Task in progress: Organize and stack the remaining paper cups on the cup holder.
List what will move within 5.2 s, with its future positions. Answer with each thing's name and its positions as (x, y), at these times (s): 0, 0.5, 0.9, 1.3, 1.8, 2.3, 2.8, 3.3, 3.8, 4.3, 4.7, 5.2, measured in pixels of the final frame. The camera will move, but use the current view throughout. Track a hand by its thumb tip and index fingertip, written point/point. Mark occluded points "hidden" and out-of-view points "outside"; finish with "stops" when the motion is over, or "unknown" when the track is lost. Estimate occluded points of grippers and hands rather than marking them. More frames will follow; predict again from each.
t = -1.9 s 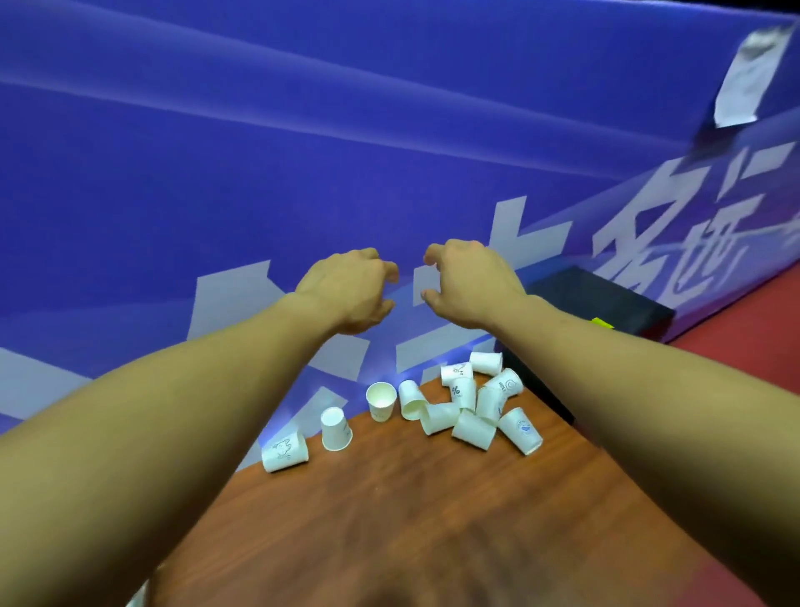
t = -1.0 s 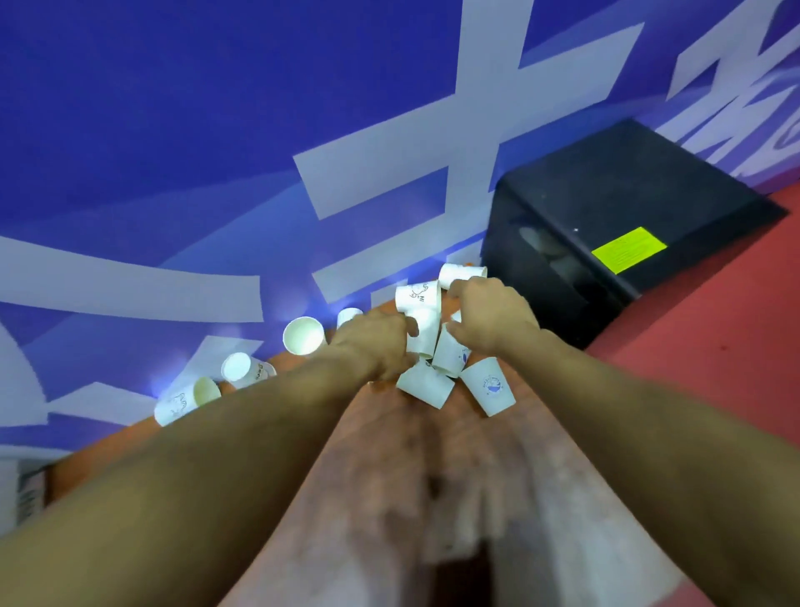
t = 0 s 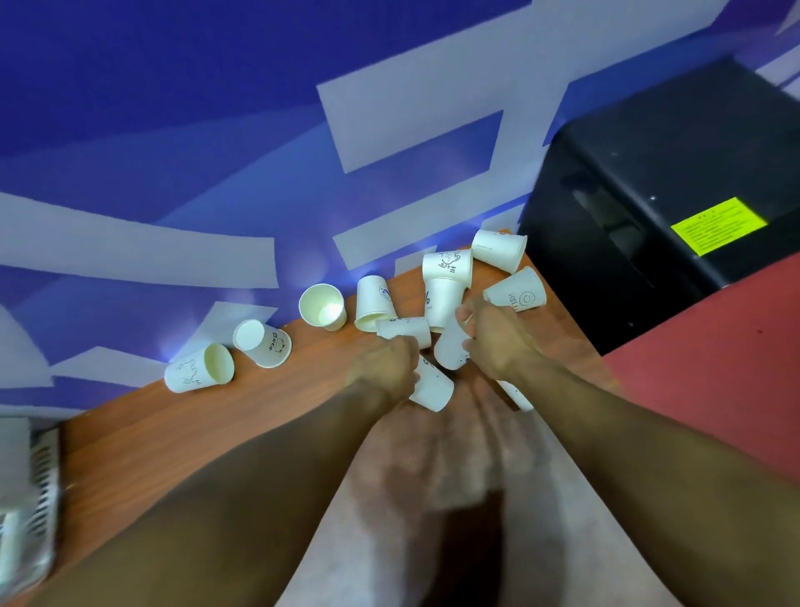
white paper cup: (430, 386) (240, 401) outside outside outside outside outside outside outside stops
white paper cup: (455, 342) (286, 382) outside outside outside outside outside outside stops
white paper cup with blue logo: (516, 395) (516, 395) (516, 395) (516, 395) (516, 395) (516, 395) (516, 395) (516, 395) (516, 395) (516, 395) (487, 369) (463, 341)
left hand: (414, 369)/(408, 359) (233, 424)/(236, 417) outside outside outside outside outside outside (143, 565)/(153, 529) (405, 422)/(406, 401) (410, 350)/(402, 344) (402, 353)/(391, 360)
right hand: (466, 342)/(462, 318) (302, 393)/(278, 370) outside outside outside outside outside outside (186, 583)/(193, 523) (462, 420)/(476, 379) (481, 379)/(482, 348) (448, 358)/(457, 350)

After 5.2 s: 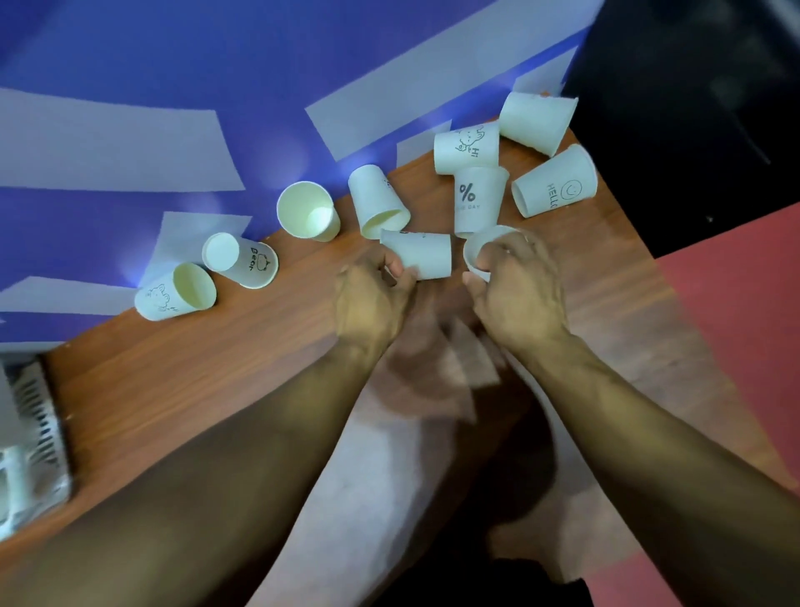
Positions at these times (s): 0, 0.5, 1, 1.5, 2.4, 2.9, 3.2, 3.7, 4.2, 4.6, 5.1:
white paper cup: (418, 254) (275, 346) outside outside outside outside outside outside outside stops
white paper cup with blue logo: (488, 250) (344, 327) outside outside outside outside outside outside outside stops
left hand: (412, 268)/(399, 277) (262, 377)/(240, 347) outside outside outside outside outside outside outside (217, 423)/(210, 375) (410, 310)/(407, 250)
right hand: (470, 274)/(480, 263) (335, 371)/(340, 355) outside outside outside outside outside outside outside (280, 410)/(290, 364) (469, 272)/(481, 234)

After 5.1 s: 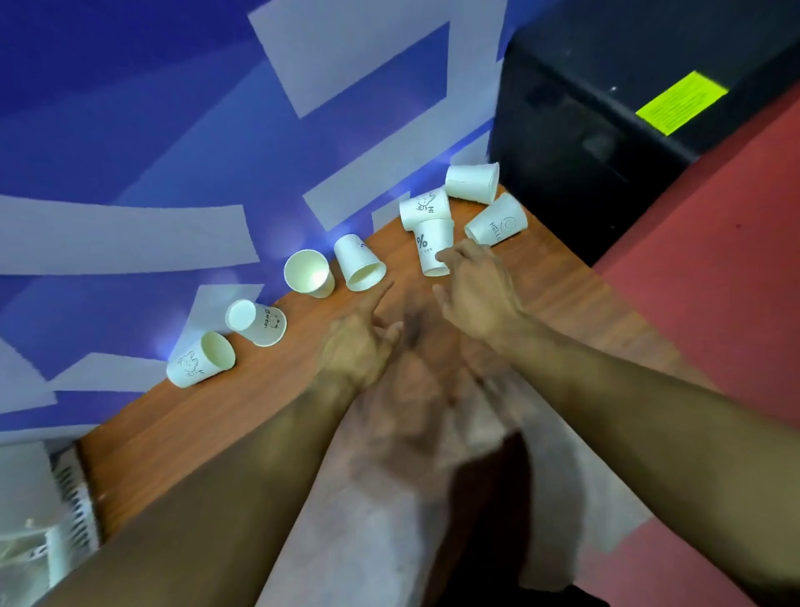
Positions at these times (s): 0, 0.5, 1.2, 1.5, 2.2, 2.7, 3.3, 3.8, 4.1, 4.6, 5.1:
white paper cup with blue round logo: (359, 262) (359, 262) (388, 285) (370, 290) outside hidden hidden outside outside outside outside
white paper cup with percent sign: (434, 245) (427, 245) (423, 260) (420, 271) outside hidden hidden outside outside outside outside
left hand: (399, 322)/(389, 278) (410, 280)/(386, 246) (377, 276)/(366, 280) (369, 288)/(363, 287) outside unknown
right hand: (438, 286)/(442, 260) (429, 239)/(434, 211) (431, 256)/(428, 226) (424, 269)/(419, 247) outside unknown

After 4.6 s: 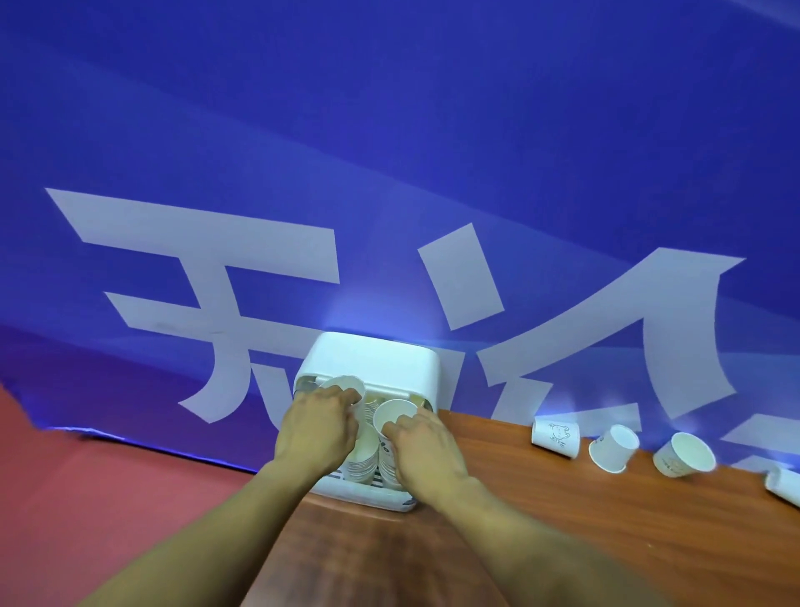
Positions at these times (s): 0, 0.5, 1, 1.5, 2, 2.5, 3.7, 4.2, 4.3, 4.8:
white paper cup with blue round logo: (346, 392) (351, 401) (354, 409) (360, 423) (361, 435) hidden hidden hidden hidden hidden
white paper cup with percent sign: (394, 423) (395, 426) (399, 441) stops
white paper cup with Hi cartoon: (785, 486) (785, 486) (785, 486) (785, 486) (785, 486) (785, 486) (785, 486) (790, 475) (791, 473) (796, 461)
left hand: (349, 407)/(357, 397) (354, 414)/(359, 409) (357, 418)/(363, 415) (347, 443)/(359, 446) (355, 458)/(363, 456) (423, 435)/(416, 418) outside unknown
right hand: (406, 463)/(394, 458) (405, 445)/(396, 449) (406, 462)/(395, 454) (395, 488)/(384, 429) (393, 494)/(383, 432) (474, 463)/(475, 427) outside outside outside outside

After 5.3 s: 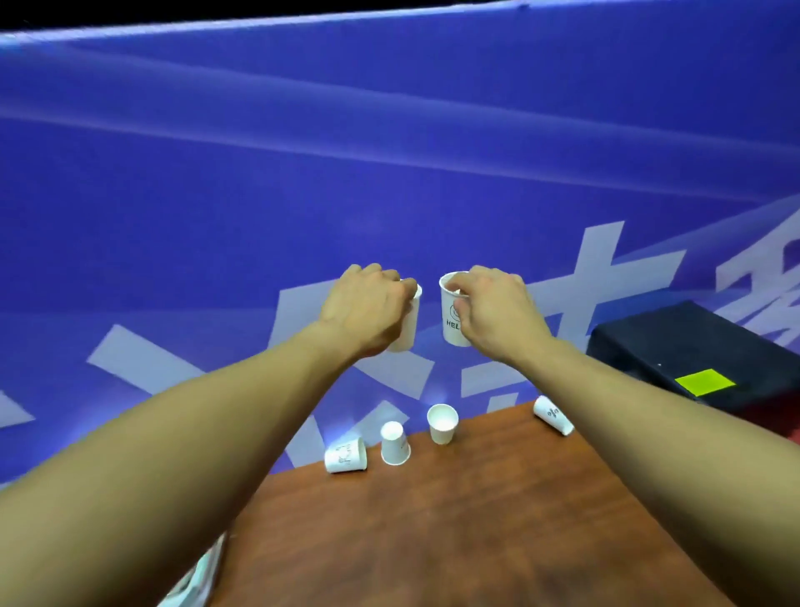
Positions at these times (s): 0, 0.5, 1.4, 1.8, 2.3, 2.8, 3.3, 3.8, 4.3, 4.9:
white paper cup with Hi cartoon: (405, 317) (43, 325) outside outside (50, 540) (53, 541) (61, 543) (65, 545) (86, 567) (89, 570)
white paper cup with HELLO smiley: (456, 308) (72, 312) outside (30, 501) (92, 535) (123, 540) (133, 547) (139, 546) stops
left hand: (403, 297)/(406, 290) outside outside outside (8, 549)/(16, 548) (16, 562)/(15, 573) (32, 565)/(30, 575) (26, 586)/(50, 555) outside/(80, 580) outside/(88, 584)
right hand: (459, 294)/(444, 281) outside outside outside (69, 545)/(72, 545) (100, 580)/(95, 576) (103, 581)/(101, 576) (100, 595)/(98, 566) (106, 598)/(102, 566) (101, 601)/(96, 573)

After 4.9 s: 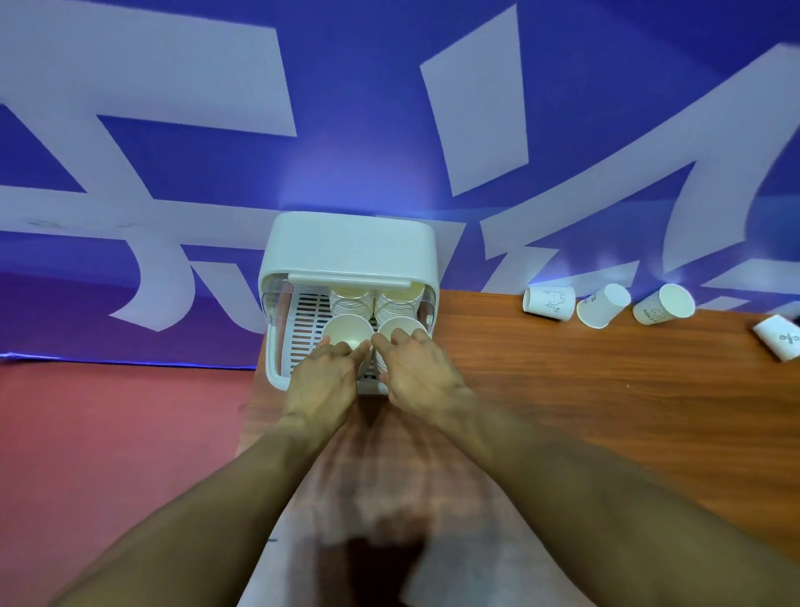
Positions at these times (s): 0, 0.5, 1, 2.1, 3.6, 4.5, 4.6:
white paper cup with animal drawing: (549, 302) (549, 302) (549, 302) (578, 297) (566, 299) (475, 285) (441, 278)
white paper cup with Bear print: (602, 305) (602, 305) (602, 305) (620, 302) (593, 320) (539, 290) (511, 289)
left hand: (341, 387)/(362, 349) (345, 375)/(364, 345) (467, 387)/(477, 364) (576, 319)/(577, 309) (562, 308)/(558, 301) (499, 286)/(479, 293) (469, 281)/(448, 291)
right hand: (387, 372)/(377, 344) (386, 373)/(383, 345) (501, 372)/(505, 345) (612, 316)/(634, 302) (601, 319)/(606, 322) (549, 300)/(548, 294) (520, 298)/(519, 290)

